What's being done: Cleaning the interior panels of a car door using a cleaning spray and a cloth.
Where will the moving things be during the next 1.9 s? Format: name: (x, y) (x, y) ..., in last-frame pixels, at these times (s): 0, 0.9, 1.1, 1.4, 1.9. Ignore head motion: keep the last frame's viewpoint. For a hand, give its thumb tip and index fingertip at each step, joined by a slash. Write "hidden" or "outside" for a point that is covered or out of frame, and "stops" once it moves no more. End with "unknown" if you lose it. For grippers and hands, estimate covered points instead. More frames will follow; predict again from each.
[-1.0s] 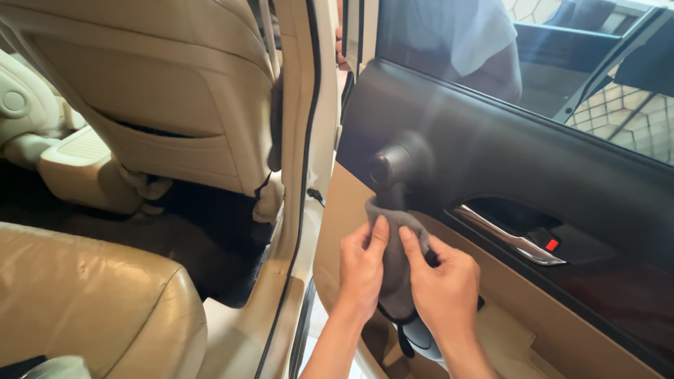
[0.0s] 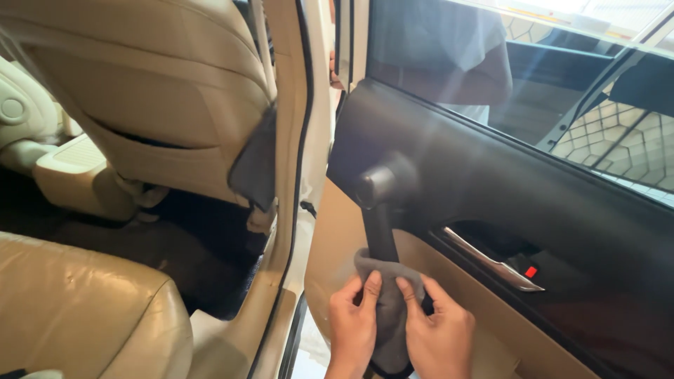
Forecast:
grey microfiber cloth: (390, 307) (458, 304) (460, 304) (499, 328) (475, 322)
left hand: (378, 276)/(386, 286) (479, 269)/(480, 238) (483, 275)/(488, 249) (541, 306)/(518, 264) (502, 287)/(494, 251)
right hand: (402, 282)/(410, 273) (488, 311)/(499, 298) (491, 317)/(499, 306) (536, 343)/(540, 339) (514, 323)/(514, 313)

